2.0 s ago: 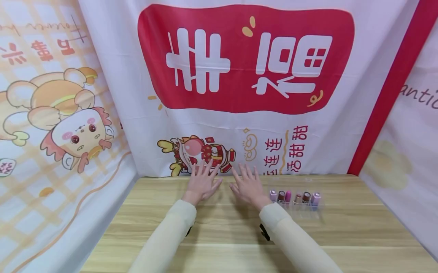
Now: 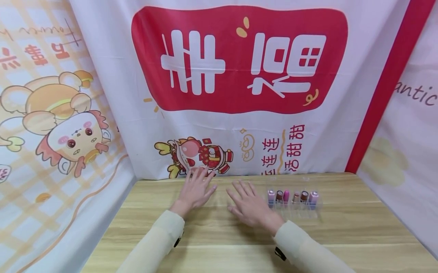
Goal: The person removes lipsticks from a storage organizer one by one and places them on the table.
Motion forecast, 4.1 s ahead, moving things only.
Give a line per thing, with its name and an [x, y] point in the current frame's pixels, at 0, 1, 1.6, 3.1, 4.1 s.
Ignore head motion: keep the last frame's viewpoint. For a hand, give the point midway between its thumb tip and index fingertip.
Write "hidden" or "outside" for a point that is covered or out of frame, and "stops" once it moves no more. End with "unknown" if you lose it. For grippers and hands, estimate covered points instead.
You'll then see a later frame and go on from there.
left hand: [212, 178] [213, 180] [216, 183] [223, 185] [234, 187]
right hand: [224, 196] [230, 208] [234, 213] [259, 219] [283, 217]

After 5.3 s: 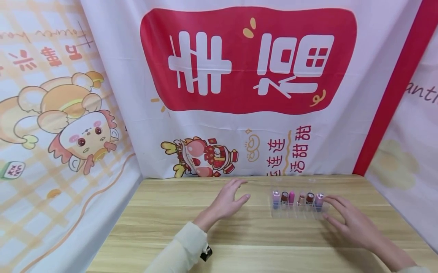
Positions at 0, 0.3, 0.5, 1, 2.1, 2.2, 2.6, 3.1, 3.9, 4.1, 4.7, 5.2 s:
left hand: [245, 187] [248, 187] [251, 187] [257, 187] [265, 190] [265, 190] [268, 190] [270, 190] [274, 193] [274, 193] stops
right hand: [318, 206] [320, 200] [321, 195] [320, 193] [314, 192] stops

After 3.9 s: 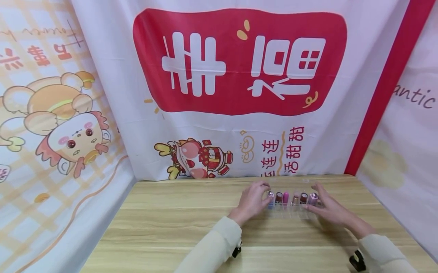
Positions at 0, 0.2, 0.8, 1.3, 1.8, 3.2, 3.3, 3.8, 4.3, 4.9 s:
pink and blue gradient lipstick: [271, 200] [271, 200] [271, 200] [273, 200] [273, 195] [269, 192] [267, 192] [260, 191] [257, 192] [257, 195]
left hand: [268, 193] [269, 194] [270, 195] [272, 195] [274, 190] [268, 185] [266, 185] [259, 184] [256, 185] [256, 188]

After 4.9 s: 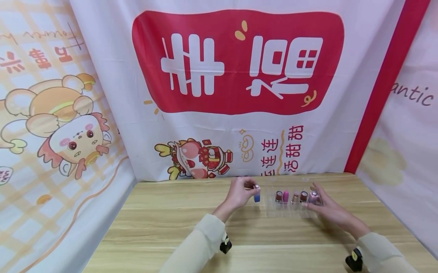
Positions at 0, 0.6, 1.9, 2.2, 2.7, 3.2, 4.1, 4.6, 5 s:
left hand: [256, 188] [257, 191] [259, 193] [256, 191] [252, 189] [255, 188] [273, 188] [277, 190] [278, 193]

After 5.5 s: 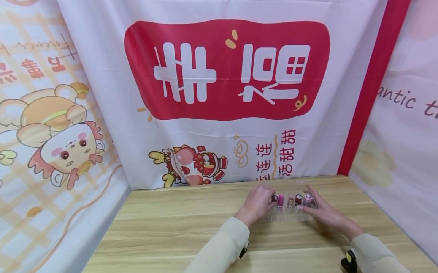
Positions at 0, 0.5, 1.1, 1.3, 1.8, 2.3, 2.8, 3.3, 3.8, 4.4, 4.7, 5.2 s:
dark brown and gold lipstick: [274, 200] [274, 200] [275, 199] [275, 197] [274, 192] [272, 191] [269, 191] [265, 188] [261, 186] [252, 187] [248, 189] [244, 193]
left hand: [271, 200] [272, 200] [272, 198] [273, 196] [273, 190] [272, 188] [268, 187] [264, 185] [260, 182] [250, 184] [247, 186] [243, 191]

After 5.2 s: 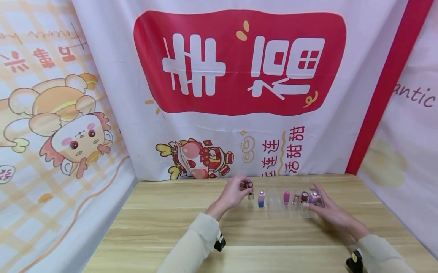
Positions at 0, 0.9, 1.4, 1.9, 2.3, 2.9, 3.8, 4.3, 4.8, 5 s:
dark brown and gold lipstick: [250, 190] [251, 197] [252, 198] [251, 198] [251, 198] [251, 198] [251, 198] hidden hidden hidden
left hand: [249, 187] [249, 195] [250, 195] [250, 195] [249, 193] [248, 190] [250, 187] [261, 186] [270, 187] [274, 189]

